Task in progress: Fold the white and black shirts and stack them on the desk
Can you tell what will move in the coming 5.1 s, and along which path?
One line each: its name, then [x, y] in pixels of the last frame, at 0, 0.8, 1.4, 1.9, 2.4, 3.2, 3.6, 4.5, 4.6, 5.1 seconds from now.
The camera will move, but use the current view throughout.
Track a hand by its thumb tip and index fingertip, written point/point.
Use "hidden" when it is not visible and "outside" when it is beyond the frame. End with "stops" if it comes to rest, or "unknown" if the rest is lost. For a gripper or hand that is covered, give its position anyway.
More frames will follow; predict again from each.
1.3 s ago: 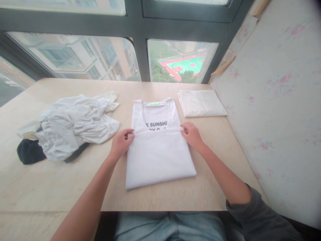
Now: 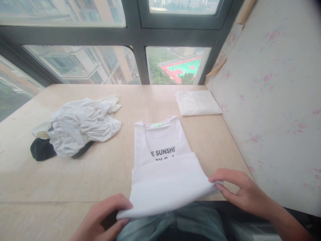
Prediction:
white T-shirt with black SUNSHINE lettering: [165, 171] [160, 142] [159, 141] [159, 141] [164, 165] [196, 99] [195, 101] [198, 101] stops
white T-shirt with cartoon mouse print: [81, 125] [81, 125] [81, 125] [81, 125] [81, 125] [81, 125] [81, 125] [87, 122] [95, 124] [87, 126]
left hand: [127, 211]/[130, 207] [139, 131]/[137, 124] [152, 143]/[148, 133] [133, 156]/[132, 154] [143, 166]/[143, 163] [181, 105]/[178, 101] [180, 107]/[175, 101] [89, 128]/[69, 120] [92, 131]/[80, 124] [44, 105]/[18, 81]
right hand: [215, 182]/[207, 181] [178, 122]/[176, 117] [169, 137]/[168, 128] [198, 151]/[195, 143] [194, 162]/[191, 158] [218, 97]/[217, 95] [210, 105]/[208, 103] [189, 133]/[186, 125] stops

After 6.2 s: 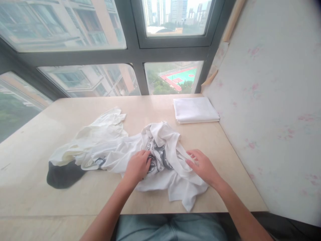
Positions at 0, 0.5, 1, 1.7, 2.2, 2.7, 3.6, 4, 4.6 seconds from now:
white T-shirt with cartoon mouse print: [160, 161] [163, 166] [165, 168] [168, 167] [171, 166] [167, 157] [170, 132] [173, 113] [177, 142]
left hand: [149, 158]/[152, 156] [171, 132]/[179, 131] [165, 134]/[162, 134] [144, 148]/[144, 146] [162, 157]/[157, 159] [130, 119]/[132, 119] unknown
right hand: [187, 160]/[186, 153] [200, 175]/[198, 171] [213, 158]/[212, 155] [209, 146]/[213, 150] [211, 136]/[209, 135] [224, 126]/[218, 125] unknown

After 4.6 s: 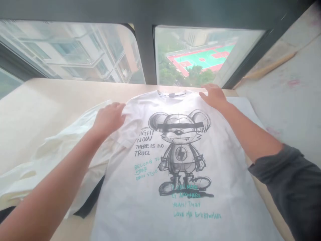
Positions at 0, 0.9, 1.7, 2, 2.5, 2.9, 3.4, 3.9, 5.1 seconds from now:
white T-shirt with cartoon mouse print: [181, 164] [183, 184] [184, 204] [184, 204] [184, 204] [184, 204] [177, 194] [180, 173] [180, 175]
left hand: [128, 115]/[125, 108] [150, 180]/[151, 162] [154, 191]/[156, 169] [152, 195]/[152, 174] [137, 216]/[140, 194] outside outside [114, 120]/[111, 119] [109, 119]/[107, 116]
right hand: [201, 92]/[203, 87] [184, 211]/[180, 189] [195, 212]/[193, 188] [230, 213]/[218, 198] [207, 210]/[198, 203] [149, 209]/[142, 195] [116, 203]/[116, 183] stops

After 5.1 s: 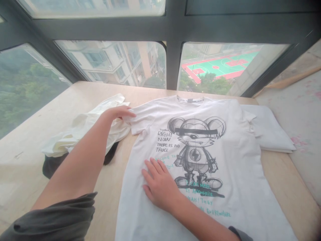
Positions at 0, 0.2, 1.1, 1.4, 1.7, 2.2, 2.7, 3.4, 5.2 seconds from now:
white T-shirt with cartoon mouse print: [197, 174] [198, 173] [188, 171] [192, 167] [192, 166] [191, 165] [194, 165] [190, 164] [186, 164]
left hand: [136, 116]/[133, 113] [142, 111]/[138, 109] [163, 99]/[163, 96] [173, 97]/[170, 97] [175, 95]/[171, 96] [175, 97]/[175, 91] [241, 133]/[238, 123] [254, 150]/[253, 142] outside
right hand: [143, 186]/[143, 171] [143, 186]/[143, 171] [181, 151]/[175, 142] [232, 97]/[230, 96] [221, 98]/[223, 99] [248, 99]/[247, 97] [265, 110]/[261, 104] [261, 128]/[262, 123] [261, 115]/[263, 111]

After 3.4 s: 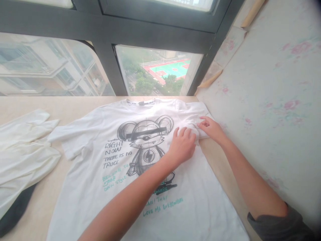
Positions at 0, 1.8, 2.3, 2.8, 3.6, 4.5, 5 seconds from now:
white T-shirt with cartoon mouse print: [150, 174] [149, 175] [150, 178] [150, 178] [148, 176] [137, 184] [134, 189]
left hand: [195, 144]/[194, 137] outside unknown
right hand: [198, 123]/[199, 119] [199, 111]/[201, 108] [183, 99]/[182, 95] [187, 124]/[182, 121] [190, 112]/[188, 110] [145, 109]/[146, 104] [150, 120]/[147, 115]

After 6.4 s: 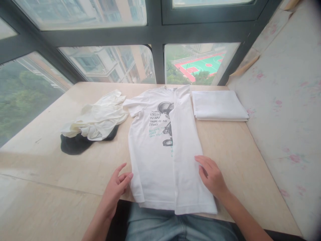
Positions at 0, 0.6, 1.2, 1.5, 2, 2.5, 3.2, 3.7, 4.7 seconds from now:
left hand: [134, 172]/[127, 164] [124, 181]/[120, 179] [112, 181]/[111, 183] [130, 124]/[129, 123] [131, 115]/[128, 113] [130, 115]/[129, 115] [140, 120]/[144, 114] [142, 114]/[143, 112] [135, 116]/[138, 116]
right hand: [202, 167]/[194, 159] [201, 167]/[194, 162] [193, 152]/[189, 148] [153, 111]/[151, 113] [130, 99]/[129, 99] [128, 101]/[128, 101] [163, 92]/[158, 91] [150, 96]/[150, 95] [153, 101]/[154, 97]

